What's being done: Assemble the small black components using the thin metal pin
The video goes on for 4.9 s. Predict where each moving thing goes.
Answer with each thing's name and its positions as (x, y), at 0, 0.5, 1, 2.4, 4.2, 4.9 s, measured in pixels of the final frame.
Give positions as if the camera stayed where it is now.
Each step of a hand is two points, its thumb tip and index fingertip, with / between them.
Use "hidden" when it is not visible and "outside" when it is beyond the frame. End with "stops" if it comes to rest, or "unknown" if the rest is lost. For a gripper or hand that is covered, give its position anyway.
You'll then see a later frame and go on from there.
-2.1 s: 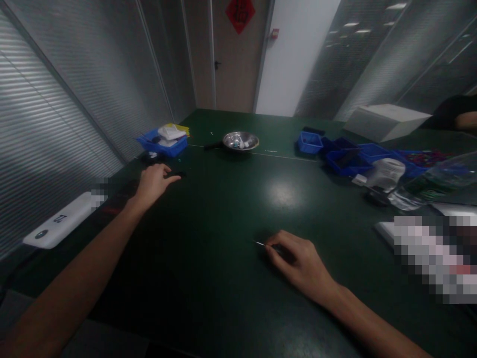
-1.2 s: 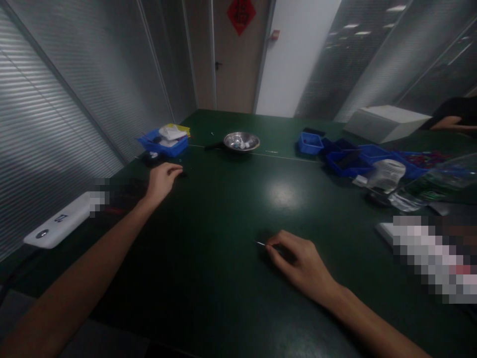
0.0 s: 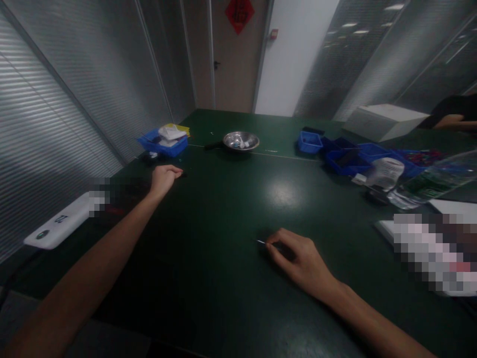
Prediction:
small black component: (183, 174) (183, 175) (238, 225) (237, 219) (178, 175) (178, 175)
left hand: (180, 174)/(182, 171) (178, 175)/(182, 172) (233, 227)/(237, 222) (231, 222)/(242, 220) unknown

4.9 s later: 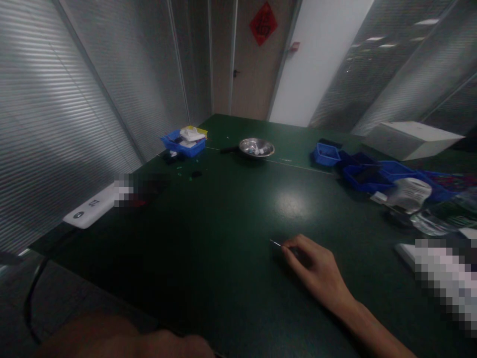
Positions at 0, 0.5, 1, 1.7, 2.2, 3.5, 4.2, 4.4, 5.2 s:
thin metal pin: (277, 244) (277, 243) (277, 244) (276, 243) (276, 244) (275, 245) (275, 253) (273, 252) (277, 247)
small black component: (196, 175) (196, 175) (196, 175) (196, 175) (197, 174) (224, 193) (264, 249) (263, 247) (240, 215)

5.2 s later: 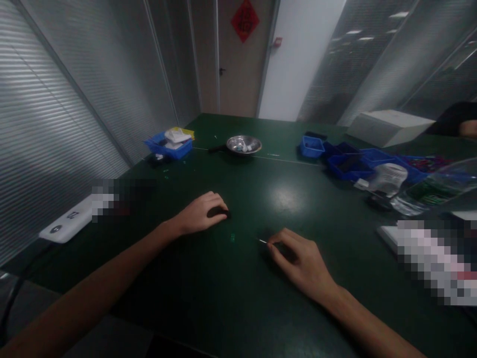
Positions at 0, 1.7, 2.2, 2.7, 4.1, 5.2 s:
small black component: (226, 214) (186, 186) (186, 186) hidden (192, 185) (211, 194)

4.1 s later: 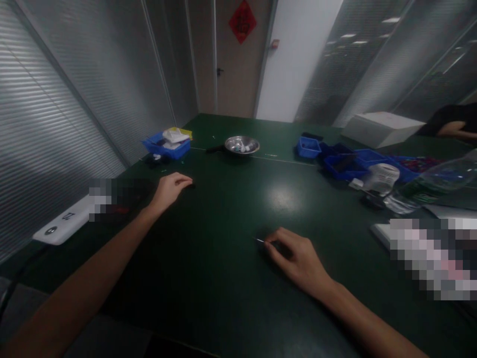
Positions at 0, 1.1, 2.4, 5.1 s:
small black component: (192, 185) (210, 194) (251, 242) (184, 179)
left hand: (192, 182)/(193, 182) (208, 197)/(210, 197) (246, 247)/(256, 238) (180, 184)/(182, 177)
right hand: (270, 246)/(267, 248) (271, 245)/(268, 246) (273, 242)/(269, 245) (367, 220)/(347, 217)

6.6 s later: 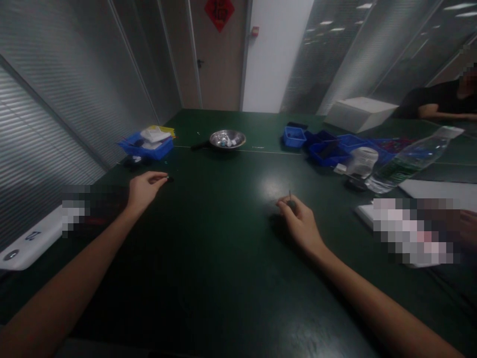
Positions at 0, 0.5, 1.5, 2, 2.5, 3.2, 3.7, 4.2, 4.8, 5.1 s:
thin metal pin: (290, 196) (289, 196) (252, 238) (250, 229) stops
small black component: (170, 179) (170, 179) (243, 237) (241, 235) (191, 186) (170, 180) stops
left hand: (167, 179)/(167, 175) (166, 179)/(166, 177) (240, 241)/(253, 219) (241, 246)/(254, 221) (190, 190)/(192, 175) (161, 179)/(163, 167) (171, 177)/(172, 169) (171, 176)/(170, 169) (172, 176)/(171, 169) (170, 177)/(171, 174)
right hand: (281, 202)/(280, 208) (280, 203)/(279, 208) (263, 243)/(261, 241) (257, 235)/(256, 235) stops

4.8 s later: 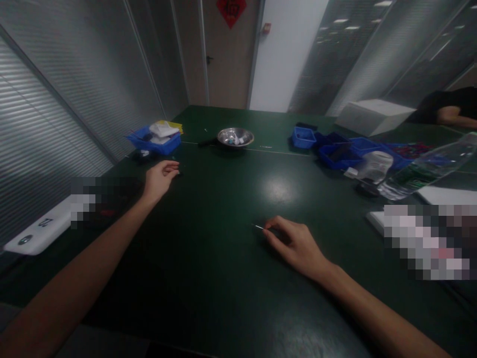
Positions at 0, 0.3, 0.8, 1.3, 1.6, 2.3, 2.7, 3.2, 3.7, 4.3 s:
thin metal pin: (259, 227) (259, 227) (258, 228) (256, 237) (254, 236) (256, 226) stops
small black component: (178, 176) (179, 174) (196, 182) (247, 234) (245, 235) (243, 231) (213, 193) (168, 174) stops
left hand: (179, 172)/(179, 165) (177, 173)/(178, 169) (195, 181)/(198, 177) (244, 229)/(254, 223) (247, 240)/(257, 223) (245, 242)/(258, 218) (213, 199)/(219, 185) (165, 177)/(169, 169) (164, 175)/(163, 175) (167, 170)/(168, 168)
right hand: (267, 233)/(266, 232) (267, 234)/(265, 232) (267, 234)/(265, 233) (265, 242)/(264, 242) (264, 242)/(264, 243) (263, 231)/(262, 232) stops

